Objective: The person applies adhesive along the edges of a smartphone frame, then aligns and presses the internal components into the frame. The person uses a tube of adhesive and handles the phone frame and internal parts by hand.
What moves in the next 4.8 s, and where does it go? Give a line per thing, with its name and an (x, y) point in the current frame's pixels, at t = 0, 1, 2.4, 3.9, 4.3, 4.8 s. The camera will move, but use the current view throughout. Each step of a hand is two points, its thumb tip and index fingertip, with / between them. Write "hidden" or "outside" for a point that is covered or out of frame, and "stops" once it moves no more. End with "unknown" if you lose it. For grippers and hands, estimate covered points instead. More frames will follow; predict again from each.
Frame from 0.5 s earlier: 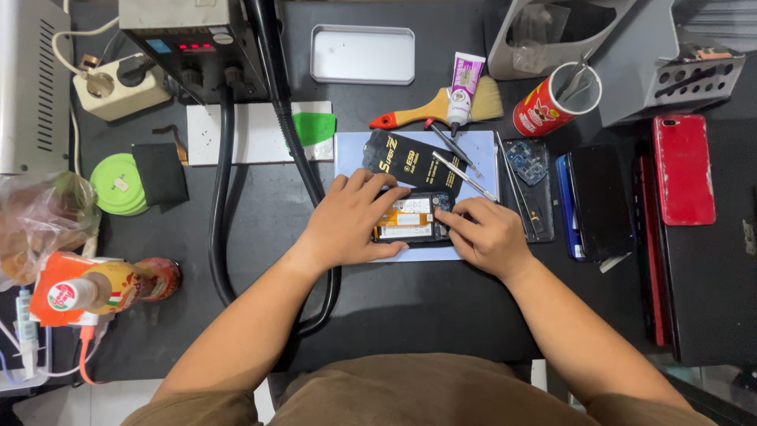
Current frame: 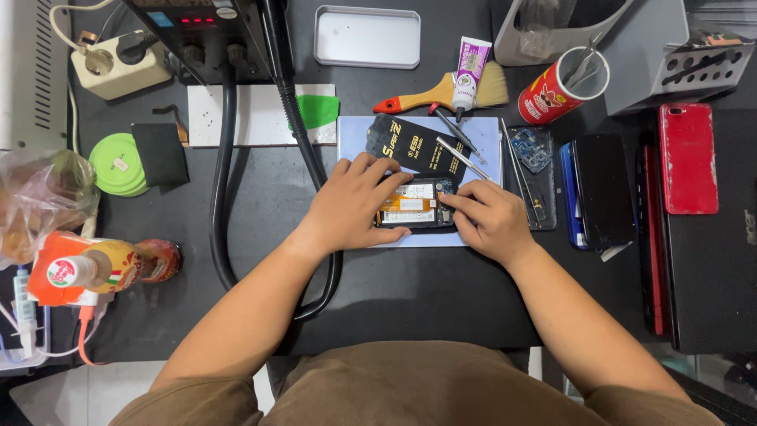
right hand: (456, 209)/(444, 196) (458, 209)/(445, 198) (453, 212)/(443, 199) (458, 208)/(451, 196) (459, 206)/(452, 193) (538, 192)/(542, 181)

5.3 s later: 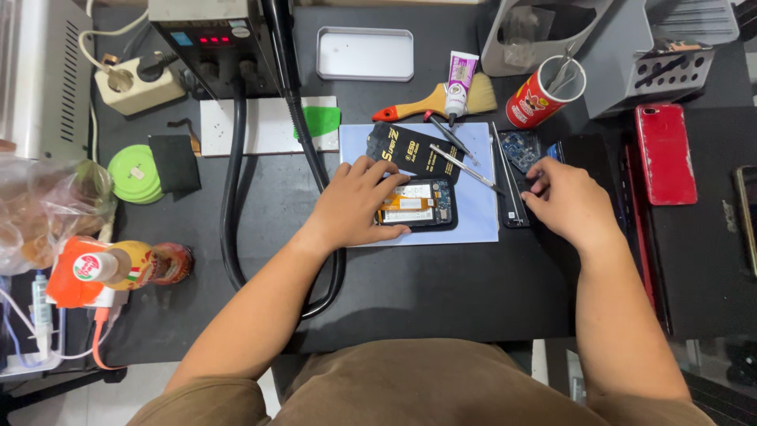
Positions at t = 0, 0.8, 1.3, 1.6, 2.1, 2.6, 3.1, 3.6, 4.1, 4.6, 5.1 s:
small black plastic phone speaker cover: hidden (548, 181) (454, 186) (445, 195) (442, 195) (442, 199) stops
right hand: (527, 198)/(534, 180) (533, 180)/(547, 178) (455, 202)/(455, 177) (450, 207)/(448, 179) (443, 208)/(443, 182) (442, 216)/(436, 183) (441, 217)/(437, 185) (440, 224)/(438, 186) (438, 221)/(439, 179) (439, 220)/(443, 174) (438, 221)/(440, 189)

